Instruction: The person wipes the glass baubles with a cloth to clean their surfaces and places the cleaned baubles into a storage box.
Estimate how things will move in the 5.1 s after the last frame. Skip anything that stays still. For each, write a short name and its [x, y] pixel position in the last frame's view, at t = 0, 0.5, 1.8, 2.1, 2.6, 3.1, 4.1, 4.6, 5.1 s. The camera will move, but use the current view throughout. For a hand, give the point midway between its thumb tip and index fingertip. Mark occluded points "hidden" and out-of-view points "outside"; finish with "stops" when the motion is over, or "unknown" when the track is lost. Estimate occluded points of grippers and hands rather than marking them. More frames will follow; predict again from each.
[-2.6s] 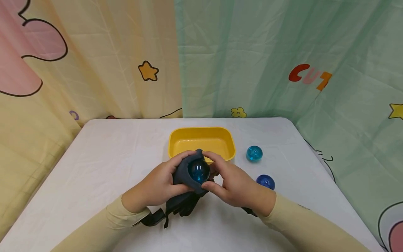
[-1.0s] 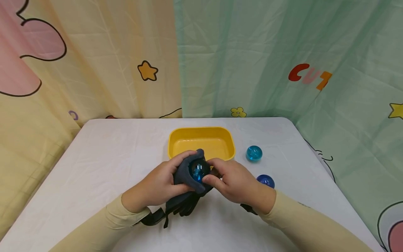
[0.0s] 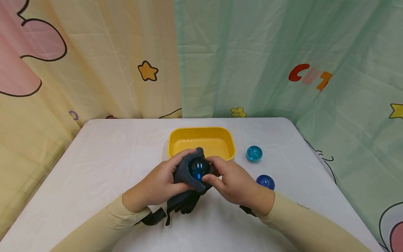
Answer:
dark gray cloth: [184, 182] [183, 182] [183, 185] [183, 182] [183, 185] [181, 183] [176, 181] [164, 180] [157, 179]
turquoise glass bauble: [199, 169] [198, 168] [198, 172] [196, 169] [196, 173] [191, 173] [191, 175] [192, 156] [187, 140]
left hand: [195, 168] [194, 167] [195, 172] [194, 169] [195, 172] [191, 168] [184, 168] [167, 168] [159, 168]
right hand: [200, 170] [201, 170] [201, 174] [199, 168] [199, 172] [197, 173] [198, 171] [205, 151] [197, 137]

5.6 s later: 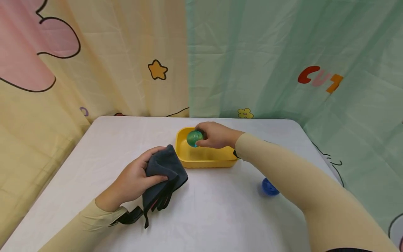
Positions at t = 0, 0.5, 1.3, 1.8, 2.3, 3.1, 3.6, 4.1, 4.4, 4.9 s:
dark gray cloth: [164, 175] [164, 175] [166, 175] [169, 174] [172, 176] [173, 177] [176, 176] [186, 176] [189, 181] [189, 182]
turquoise glass bauble: [195, 139] [191, 142] [193, 149] [204, 154] stops
turquoise glass bauble: [262, 155] [262, 155] [262, 155] [262, 155] [262, 155] [264, 154] [258, 143] [224, 161] [211, 168] [208, 169]
left hand: [165, 164] [165, 163] [167, 164] [170, 164] [175, 165] [176, 166] [178, 165] [191, 166] [198, 168] [199, 170]
right hand: [194, 139] [189, 142] [189, 147] [224, 134] [260, 153] [261, 155] [255, 145] [218, 166] [206, 170] [205, 173]

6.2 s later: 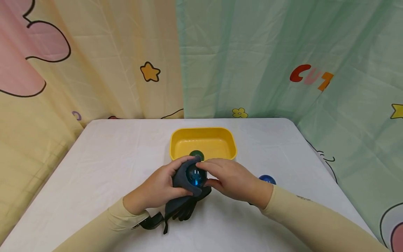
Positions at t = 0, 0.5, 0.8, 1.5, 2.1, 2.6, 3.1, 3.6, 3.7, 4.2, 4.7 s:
right hand: [199, 177] [197, 173] [197, 174] [195, 170] [196, 175] [194, 174] [195, 174] [195, 174] [196, 174] [193, 172] [196, 175]

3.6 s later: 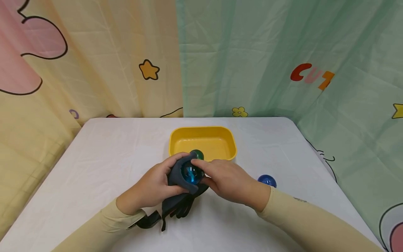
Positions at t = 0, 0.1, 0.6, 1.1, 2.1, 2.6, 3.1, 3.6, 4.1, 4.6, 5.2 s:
dark gray cloth: [178, 185] [178, 186] [179, 186] [178, 186] [181, 185] [182, 183] [183, 181] [184, 183] [184, 182] [185, 180] [185, 185]
left hand: [189, 172] [189, 172] [190, 172] [190, 172] [192, 171] [192, 170] [193, 168] [195, 169] [194, 167] [195, 167] [197, 171]
right hand: [195, 174] [196, 174] [193, 172] [195, 175] [195, 172] [198, 172] [198, 169] [199, 172] [199, 170] [199, 167] [200, 172]

